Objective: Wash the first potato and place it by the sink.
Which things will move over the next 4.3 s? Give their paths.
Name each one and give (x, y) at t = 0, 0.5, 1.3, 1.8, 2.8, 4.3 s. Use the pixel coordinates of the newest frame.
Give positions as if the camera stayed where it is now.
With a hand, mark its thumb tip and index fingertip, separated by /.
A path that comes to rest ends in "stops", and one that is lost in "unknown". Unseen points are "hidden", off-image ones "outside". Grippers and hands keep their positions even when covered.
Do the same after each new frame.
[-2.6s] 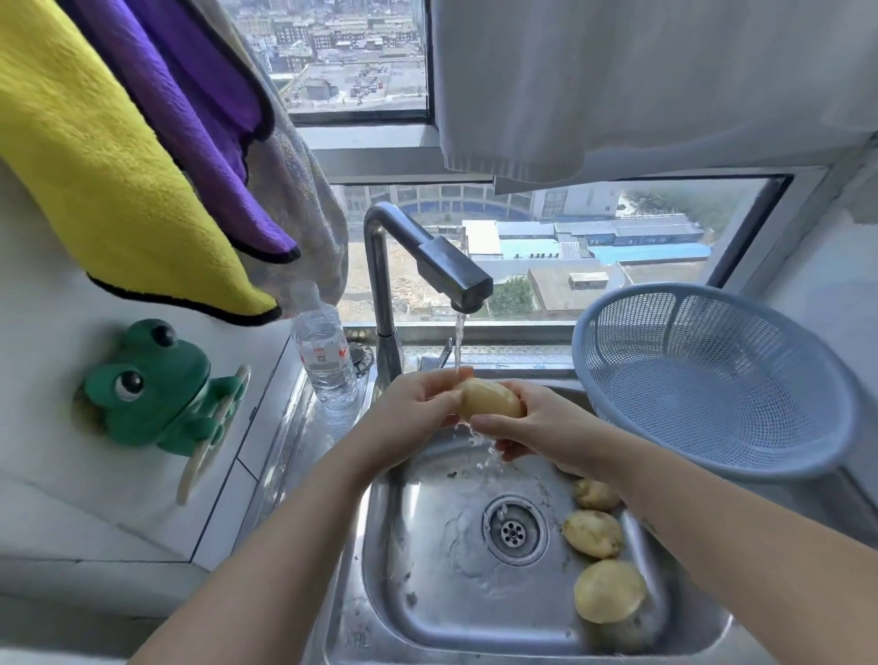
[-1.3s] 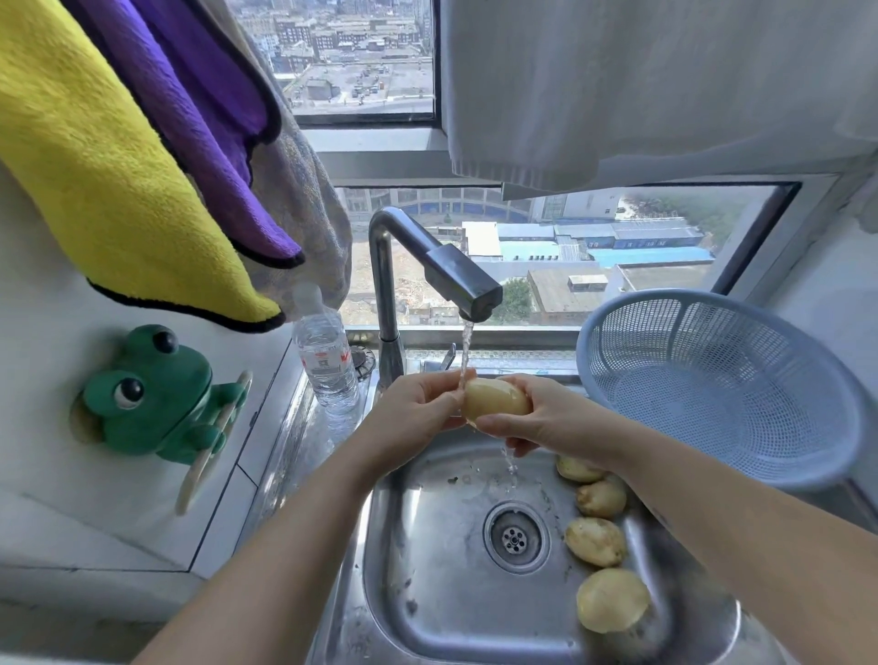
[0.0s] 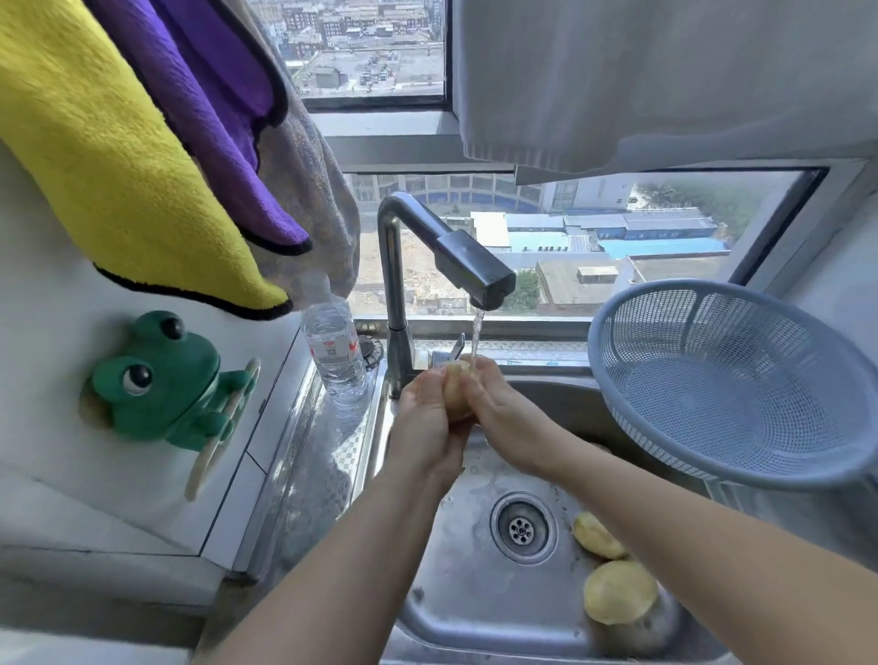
left hand: (448, 366)/(456, 371) (458, 375)/(449, 372) (466, 362)/(446, 358) (431, 367)/(465, 369) (493, 356)/(482, 358) (505, 396)/(478, 362)
right hand: (462, 367)/(450, 362) (472, 357)/(457, 386) (468, 356)/(456, 366) (473, 367)/(465, 361) (491, 357)/(457, 369) (482, 337)/(471, 368)

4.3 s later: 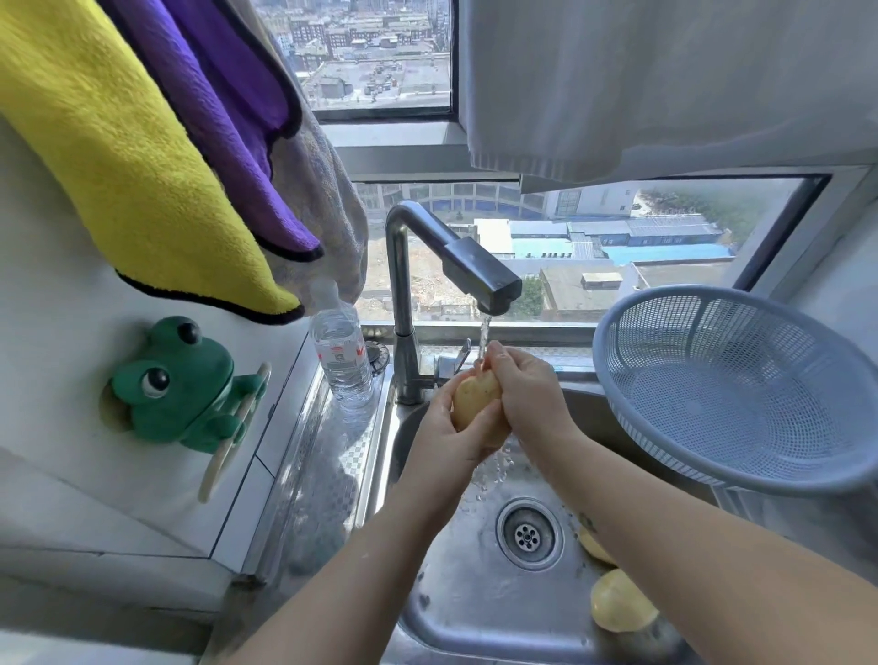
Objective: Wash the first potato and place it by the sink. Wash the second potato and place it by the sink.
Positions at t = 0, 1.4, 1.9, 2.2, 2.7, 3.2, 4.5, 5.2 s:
round yellow-brown potato: (477, 399) (505, 410) (495, 528) (460, 535) (330, 509) (321, 517) stops
oblong yellow potato: hidden hidden (586, 469) (586, 469) (586, 469) (586, 469) (570, 467) (488, 456)
left hand: (512, 400)/(484, 367) (459, 384)/(486, 390) (488, 532)/(466, 472) (472, 562)/(459, 485) (354, 516)/(312, 479) (464, 528)/(468, 514) (544, 503)/(544, 495) (499, 442)/(493, 436)
right hand: (488, 342)/(478, 373) (515, 377)/(500, 404) (477, 541)/(504, 504) (439, 526)/(464, 536) (425, 524)/(428, 527) (507, 528)/(515, 543) (572, 470)/(556, 449) (482, 429)/(488, 437)

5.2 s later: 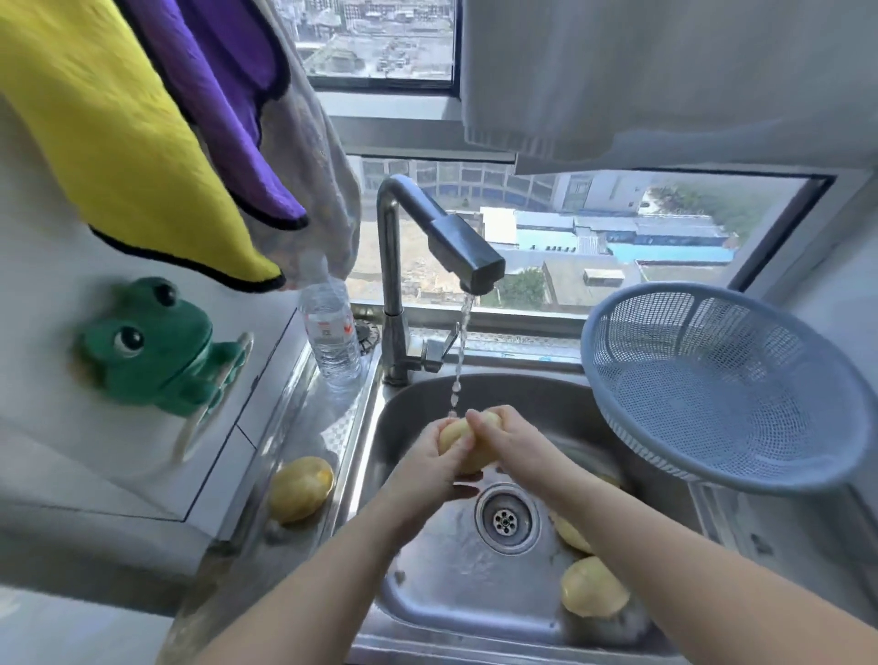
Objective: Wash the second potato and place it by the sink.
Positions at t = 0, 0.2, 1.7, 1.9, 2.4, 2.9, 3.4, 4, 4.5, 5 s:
oblong yellow potato: (468, 439) (456, 428) (447, 395) (455, 397) (452, 413) (455, 413) (462, 415) (453, 406) (464, 396) (483, 380)
left hand: (479, 425)/(474, 421) (449, 410)/(458, 413) (470, 380)/(455, 379) (438, 374)/(455, 402) (428, 401)/(463, 421) (436, 390)/(473, 412) (439, 396)/(466, 404) (428, 381)/(466, 418) (444, 378)/(480, 416) (462, 365)/(493, 401)
right hand: (463, 412)/(470, 421) (445, 394)/(445, 397) (476, 370)/(458, 371) (442, 395)/(457, 356) (467, 361)/(444, 388) (453, 387)/(449, 369) (467, 362)/(443, 382) (458, 354)/(444, 375) (447, 397)/(449, 369) (464, 386)/(460, 360)

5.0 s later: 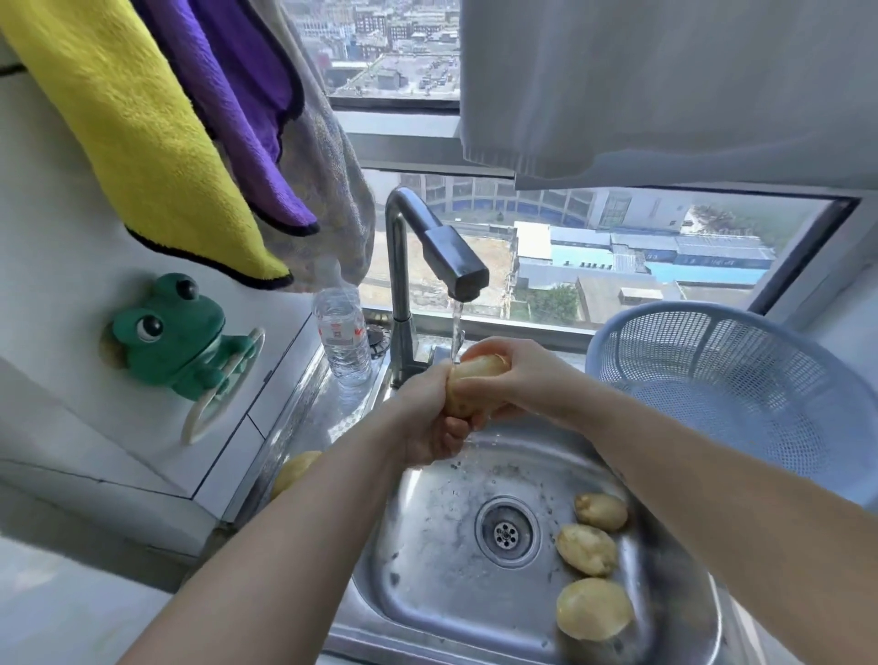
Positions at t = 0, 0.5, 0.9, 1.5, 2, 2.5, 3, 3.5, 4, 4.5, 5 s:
oblong yellow potato: (476, 385) (459, 371) (456, 374) (467, 373) (468, 367) (462, 383) (464, 407) (455, 401) (476, 402) (469, 404) (465, 385)
left hand: (458, 370)/(484, 406) (444, 353)/(468, 392) (438, 351)/(466, 393) (450, 357)/(475, 392) (449, 347)/(476, 385) (480, 365)/(466, 369) (440, 365)/(466, 368) (458, 367)/(458, 361) (447, 366)/(475, 360) (430, 366)/(458, 367) (432, 364)/(464, 369)
right hand: (455, 389)/(455, 365) (451, 371)/(444, 351) (448, 375)/(436, 352) (460, 371)/(449, 350) (446, 366)/(450, 346) (470, 349)/(460, 363) (476, 379)/(455, 398) (466, 374)/(441, 391) (484, 381)/(464, 382) (464, 395)/(468, 380) (441, 396)/(462, 354)

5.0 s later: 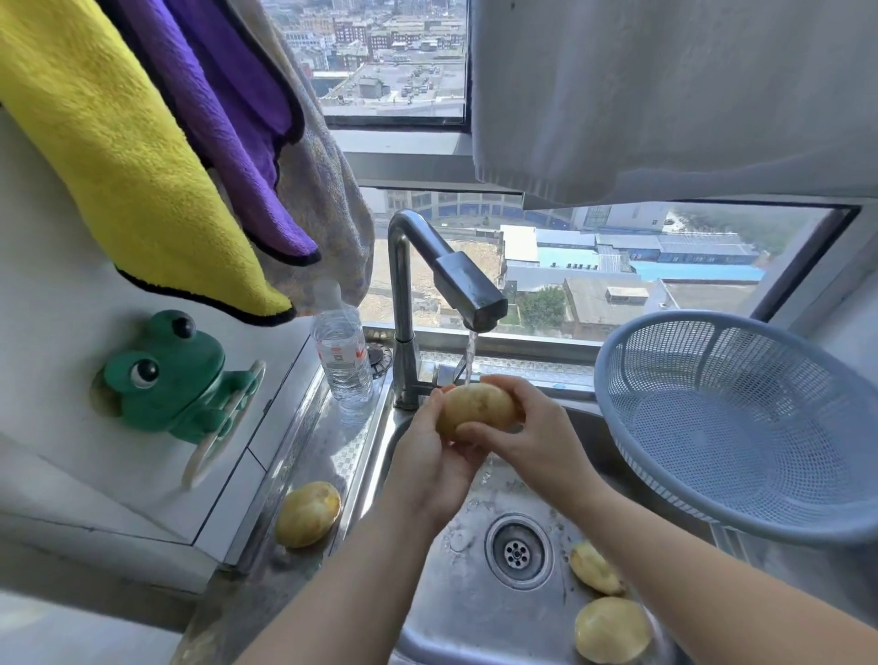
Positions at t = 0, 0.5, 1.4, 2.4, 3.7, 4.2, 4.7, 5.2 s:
oblong yellow potato: (477, 411) (455, 422) (462, 433) (462, 427) (470, 428) (463, 421) (472, 410) (444, 416)
left hand: (442, 390)/(474, 393) (476, 465)/(484, 438) (474, 420)/(486, 460) (435, 386)/(479, 426) (444, 384)/(485, 432) (444, 378)/(486, 444) (470, 385)/(481, 426) (444, 401)/(456, 419)
right hand: (454, 426)/(474, 379) (434, 394)/(444, 406) (451, 380)/(443, 400) (438, 373)/(449, 404) (448, 376)/(442, 386) (454, 377)/(436, 377) (470, 371)/(455, 377) (424, 397)/(430, 372)

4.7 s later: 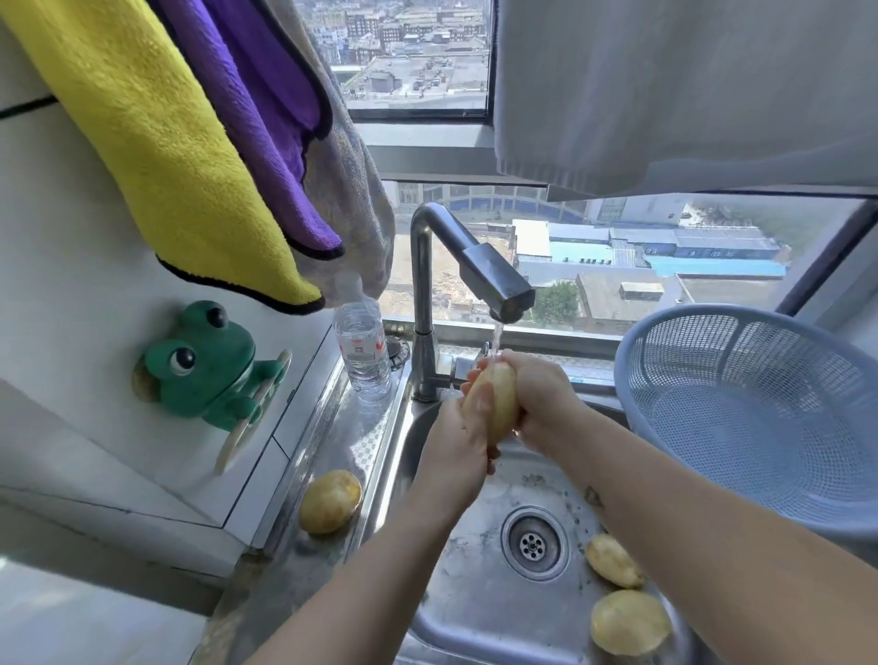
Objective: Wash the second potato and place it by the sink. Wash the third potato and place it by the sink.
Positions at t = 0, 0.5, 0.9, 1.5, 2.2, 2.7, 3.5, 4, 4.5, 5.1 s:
oblong yellow potato: (494, 402) (466, 407) (478, 414) (502, 399) (506, 413) (492, 467) (348, 553) (333, 557) stops
left hand: (493, 376)/(503, 417) (465, 393)/(478, 410) (482, 395)/(500, 420) (490, 378)/(504, 395) (481, 395)/(499, 378) (476, 460)/(481, 452) (326, 560)/(319, 546) (308, 549)/(303, 536) (525, 550)/(519, 544) (530, 520)/(525, 517)
right hand: (491, 364)/(476, 369) (447, 388)/(452, 363) (475, 362)/(483, 397) (531, 356)/(507, 384) (485, 432)/(483, 422) (472, 492)/(483, 475) (342, 579)/(355, 522) (344, 568)/(348, 535) (563, 566)/(571, 565) (603, 565)/(614, 527)

